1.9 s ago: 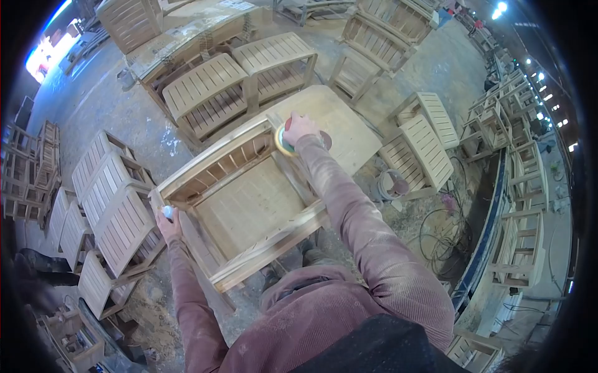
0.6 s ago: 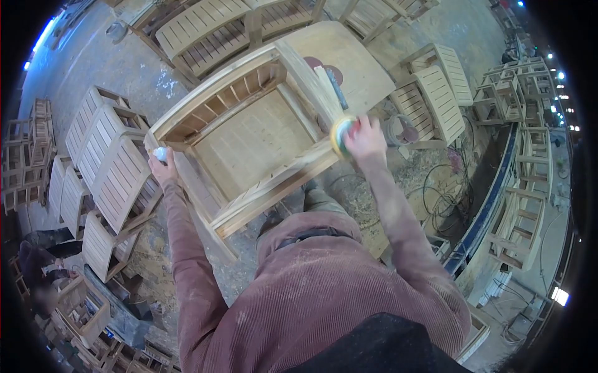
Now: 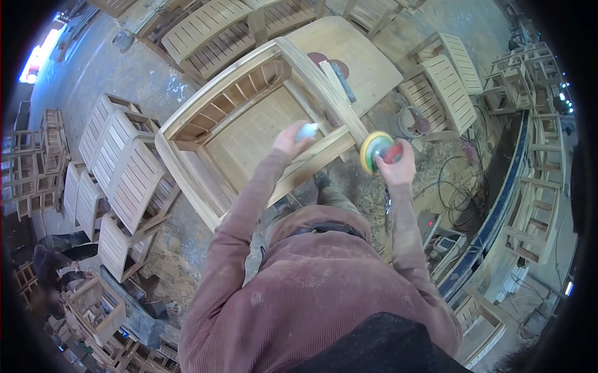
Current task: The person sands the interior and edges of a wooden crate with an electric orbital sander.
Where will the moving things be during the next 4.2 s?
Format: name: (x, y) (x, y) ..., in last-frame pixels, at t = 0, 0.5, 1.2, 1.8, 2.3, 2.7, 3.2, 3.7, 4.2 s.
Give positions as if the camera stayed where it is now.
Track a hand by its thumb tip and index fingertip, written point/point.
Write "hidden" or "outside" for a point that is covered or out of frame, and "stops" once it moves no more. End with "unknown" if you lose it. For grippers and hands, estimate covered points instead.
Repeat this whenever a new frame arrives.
orbital sander with yellow pad: (380, 153) (388, 164) (397, 178) (346, 126) (343, 104) (340, 110) (346, 104) (385, 115) (402, 143)
small white glue bottle: (307, 131) (337, 129) (340, 129) (299, 137) (293, 139) (294, 139) (297, 141) (336, 131) (339, 132)
left hand: (309, 139)/(303, 124) (339, 138)/(335, 120) (339, 138)/(336, 122) (307, 141)/(296, 129) (300, 143)/(287, 133) (300, 142)/(288, 132) (304, 144)/(292, 132) (337, 139)/(334, 123) (338, 139)/(337, 125)

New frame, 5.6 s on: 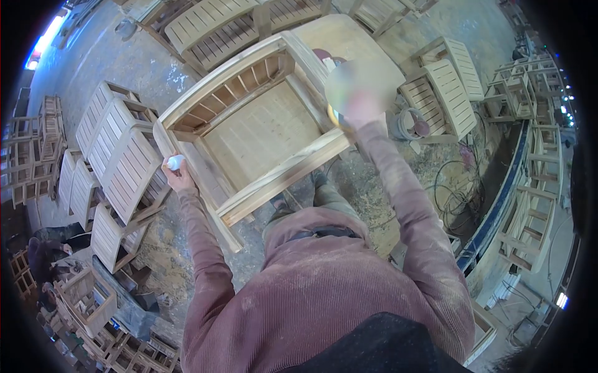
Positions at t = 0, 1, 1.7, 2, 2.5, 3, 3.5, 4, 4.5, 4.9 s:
orbital sander with yellow pad: (342, 104) (310, 62) (308, 59) (250, 35) (139, 137) (207, 256) (204, 225) (312, 150) (346, 74) (310, 109)
small white glue bottle: (175, 162) (172, 163) (171, 160) (171, 160) (157, 176) (167, 276) (170, 252) (184, 202) (173, 184) (174, 185)
slatted wooden crate frame: (254, 131) (247, 133) (247, 127) (239, 130) (230, 130) (241, 146) (241, 146) (244, 142) (256, 132) (264, 129)
left hand: (182, 159)/(170, 156) (180, 161)/(168, 157) (177, 157)/(166, 154) (176, 158)/(165, 155) (163, 171)/(153, 174) (167, 271)/(161, 275) (173, 247)/(164, 249) (192, 200)/(181, 197) (179, 175)/(168, 181) (178, 176)/(168, 185)
right hand: (347, 100)/(356, 86) (316, 60)/(321, 47) (305, 44)/(309, 32) (245, 26)/(251, 17) (131, 134)/(128, 123) (212, 266)/(204, 263) (211, 226)/(197, 223) (317, 155)/(310, 132) (344, 76)/(350, 61) (316, 114)/(308, 110)

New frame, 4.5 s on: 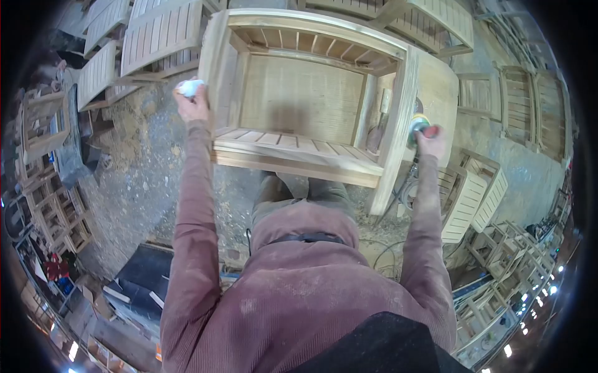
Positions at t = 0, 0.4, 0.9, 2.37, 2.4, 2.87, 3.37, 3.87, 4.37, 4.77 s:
orbital sander with yellow pad: (420, 131) (361, 125) (366, 94) (250, 89) (244, 91) (245, 90) (246, 88) (247, 87) (330, 69) (282, 63)
slatted wooden crate frame: (306, 103) (314, 105) (314, 100) (286, 84) (286, 82) (281, 72) (286, 72) (292, 88) (297, 86) (301, 85)
left hand: (202, 84)/(187, 81) (201, 82)/(185, 83) (198, 85)/(180, 85) (190, 85)/(181, 83) (190, 85)/(181, 83) (188, 84)/(180, 80) (189, 83)/(181, 81) stops
right hand: (418, 132)/(433, 126) (364, 130)/(361, 122) (369, 93)/(373, 81) (251, 87)/(244, 69) (242, 93)/(237, 76) (229, 61)/(234, 53) (230, 97)/(228, 92) (245, 86)/(247, 70) (328, 63)/(343, 59) (282, 56)/(287, 51)

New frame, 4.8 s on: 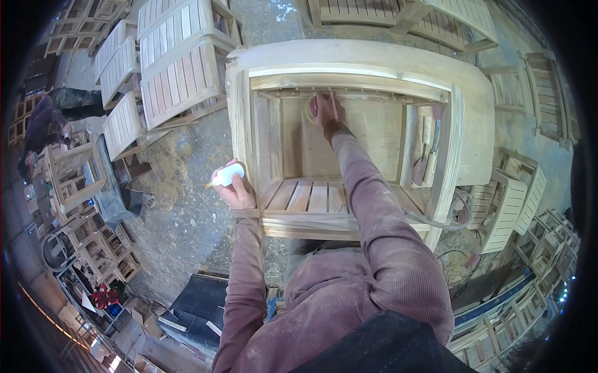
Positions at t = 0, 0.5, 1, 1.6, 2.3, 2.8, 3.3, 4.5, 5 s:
orbital sander with yellow pad: (317, 107) (353, 140) stops
small white glue bottle: (227, 174) (236, 174) (317, 134) (315, 145) (321, 144) stops
slatted wooden crate frame: (346, 154) (351, 155) (346, 145) (346, 145) (346, 145) (346, 145) (346, 145) (335, 142) (334, 142)
worn maroon sandpaper disc: (420, 171) (420, 171) (420, 171) (420, 171) (446, 164) (456, 201) (415, 180) hidden (378, 74)
left hand: (232, 174)/(221, 168) (247, 173)/(229, 168) (324, 142)/(320, 126) (319, 153)/(308, 139) (432, 148)/(425, 125) (481, 213)/(487, 195) (434, 172)/(441, 159) (423, 114)/(424, 85) (423, 92)/(422, 87)
right hand: (316, 106)/(320, 97) (350, 132)/(365, 121) (418, 184)/(423, 159) (451, 155)/(451, 156) (460, 170)/(456, 178) (471, 206)/(464, 211) (426, 195)/(423, 184) (456, 130)/(463, 139) (456, 130)/(462, 139)

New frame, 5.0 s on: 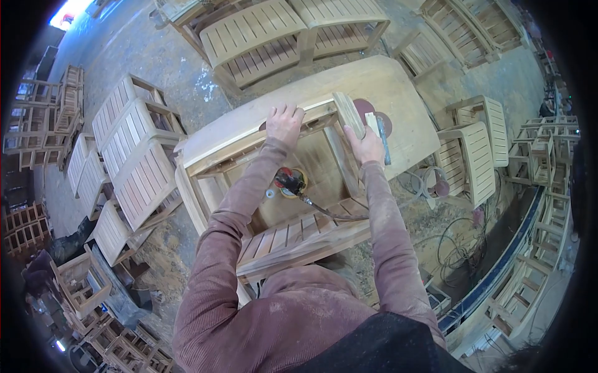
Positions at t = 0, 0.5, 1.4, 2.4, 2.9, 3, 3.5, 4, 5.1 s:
slatted wooden crate frame: (278, 189) (279, 193) (280, 189) (284, 187) (282, 184) (280, 184) (279, 182) (282, 180) (285, 172)
worn maroon sandpaper disc: (266, 125) (275, 120) (288, 114) (306, 118) (304, 116) (300, 116) (294, 122) (306, 112) (292, 121)
left hand: (303, 118)/(299, 115) (308, 115)/(308, 112) (321, 111)/(322, 109) (337, 122)/(335, 116) (336, 121)/(334, 112) (332, 122)/(331, 113) (329, 123)/(328, 118) (336, 119)/(334, 116) (328, 126)/(326, 123)
right hand: (348, 129)/(365, 131) (346, 129)/(364, 130) (347, 128)/(366, 129) (348, 129)/(368, 131) (349, 128)/(369, 130) (350, 129)/(369, 131) (351, 129)/(369, 132) (352, 129)/(371, 131) (364, 165)/(380, 160)

